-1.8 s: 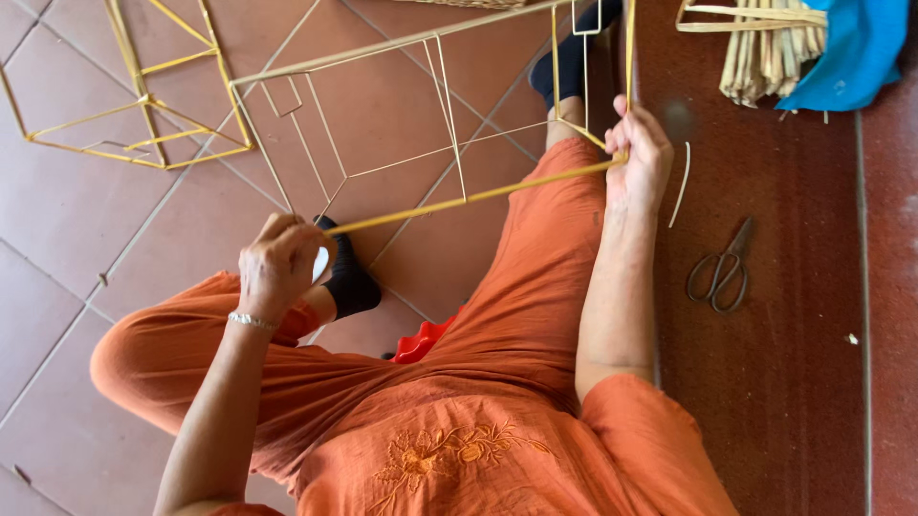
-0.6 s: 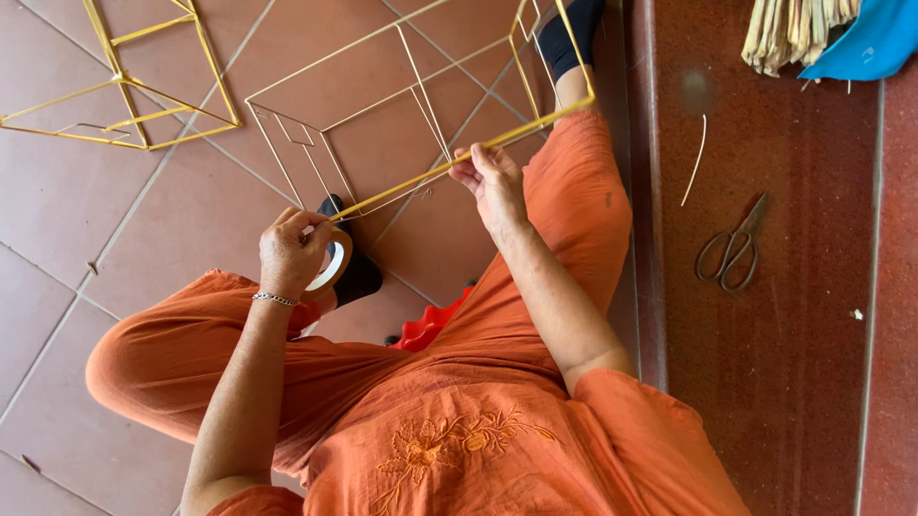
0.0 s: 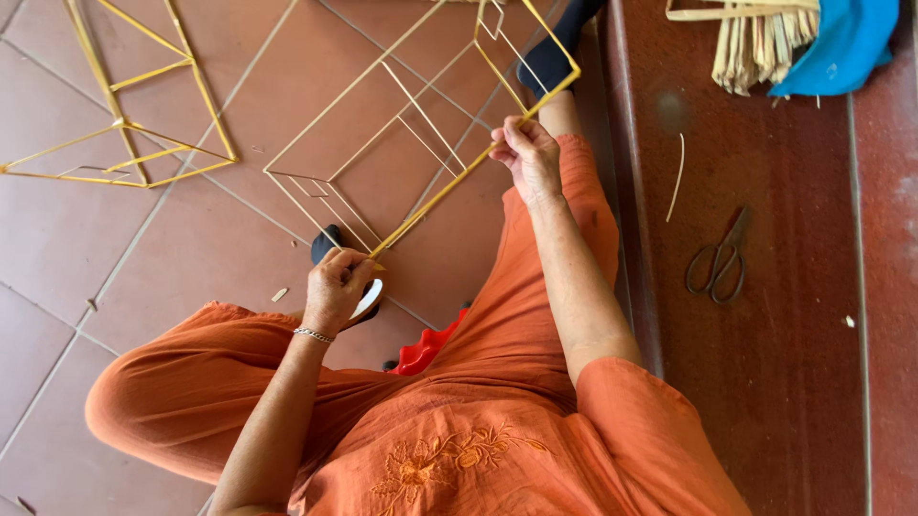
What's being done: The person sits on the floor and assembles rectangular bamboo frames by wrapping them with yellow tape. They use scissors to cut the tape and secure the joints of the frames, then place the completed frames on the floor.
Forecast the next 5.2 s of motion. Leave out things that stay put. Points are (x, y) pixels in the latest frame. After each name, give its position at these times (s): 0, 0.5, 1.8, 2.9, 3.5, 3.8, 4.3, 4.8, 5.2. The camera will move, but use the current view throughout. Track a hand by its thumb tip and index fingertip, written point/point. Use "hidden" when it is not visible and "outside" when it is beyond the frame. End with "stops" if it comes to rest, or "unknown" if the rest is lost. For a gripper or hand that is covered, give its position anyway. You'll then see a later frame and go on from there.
rectangular wire frame, partly taped: (423, 126) (438, 108) (436, 70) (379, 100) (364, 108) (370, 104) (382, 96) (365, 65) (362, 89)
roll of yellow tape: (360, 297) (401, 273) (408, 246) hidden hidden hidden hidden (276, 210) (369, 189)
left hand: (371, 264)/(368, 261) (405, 252)/(400, 252) (415, 201)/(411, 200) (396, 202)/(395, 195) (387, 210)/(367, 204) (367, 216)/(368, 229) (376, 219)/(376, 231) (269, 186)/(307, 196) (321, 191)/(360, 174)
right hand: (507, 115)/(507, 113) (546, 45)/(545, 56) (443, 156)/(438, 152) (400, 186)/(408, 183) (374, 205)/(376, 195) (380, 197)/(387, 190) (388, 198)/(400, 193) (379, 70)/(397, 73) (504, 90)/(513, 98)

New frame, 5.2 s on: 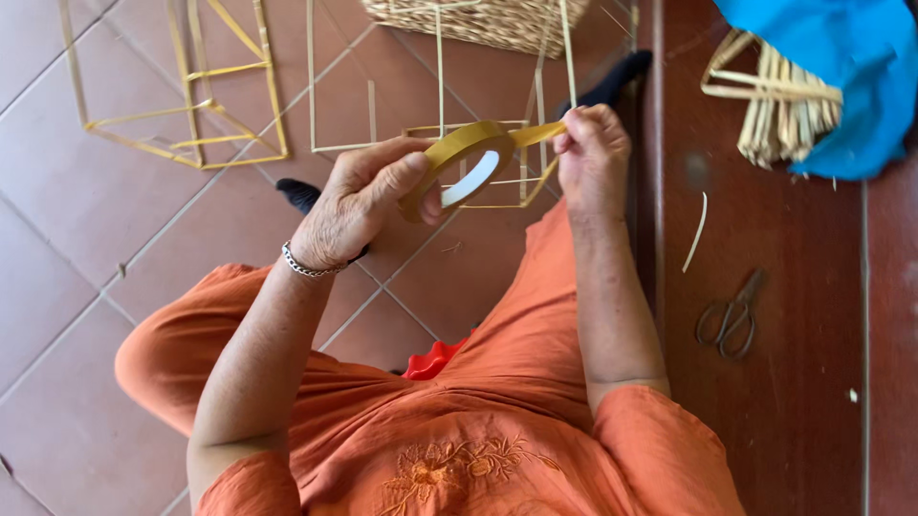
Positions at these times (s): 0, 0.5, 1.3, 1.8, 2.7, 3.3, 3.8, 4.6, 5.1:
rectangular wire frame, partly taped: (445, 93) (458, 106) (489, 95) (496, 92) (479, 93) (474, 97) stops
roll of yellow tape: (459, 169) (443, 183) (310, 169) (287, 163) (312, 191) (372, 241) stops
left hand: (421, 161)/(449, 157) (428, 168)/(420, 182) (362, 161)/(318, 163) (366, 154)/(372, 149) (406, 186)/(399, 182) (461, 228)/(453, 225) (461, 224)/(453, 223) (457, 218)/(448, 216) (456, 221)/(443, 228)
right hand: (574, 112)/(581, 120) (572, 161)/(588, 161) (595, 141)/(615, 136) (591, 131)/(607, 129) (598, 109)/(610, 120) (538, 151)/(531, 160) (526, 152)/(516, 141) (486, 182)/(481, 190) (558, 122)/(545, 105)

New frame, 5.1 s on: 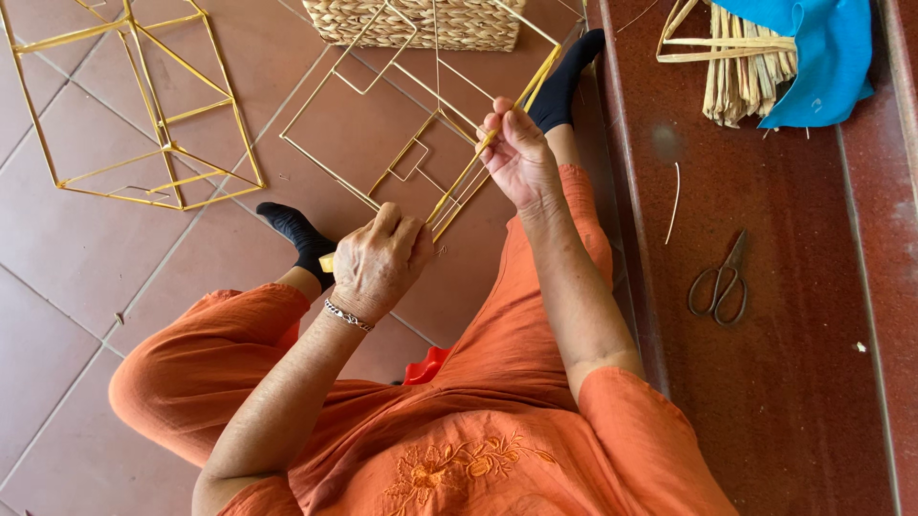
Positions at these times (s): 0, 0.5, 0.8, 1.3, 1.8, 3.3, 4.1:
rectangular wire frame, partly taped: (423, 103) (424, 102) (423, 104) (435, 123) (438, 125) (415, 160) (437, 144)
roll of yellow tape: (340, 261) (340, 263) (340, 253) (402, 260) (422, 260) (437, 224) (277, 260)
left hand: (425, 227)/(412, 236) (426, 231)/(413, 236) (429, 223)/(414, 233) (410, 277)/(387, 229) (412, 271)/(418, 267) (438, 216)/(427, 234) (310, 240)/(283, 248)
right hand: (515, 115)/(500, 100) (525, 83)/(516, 70) (527, 87)/(532, 72) (425, 221)/(433, 217) (439, 214)/(446, 214) (560, 168)/(567, 176) (578, 149)/(588, 158)

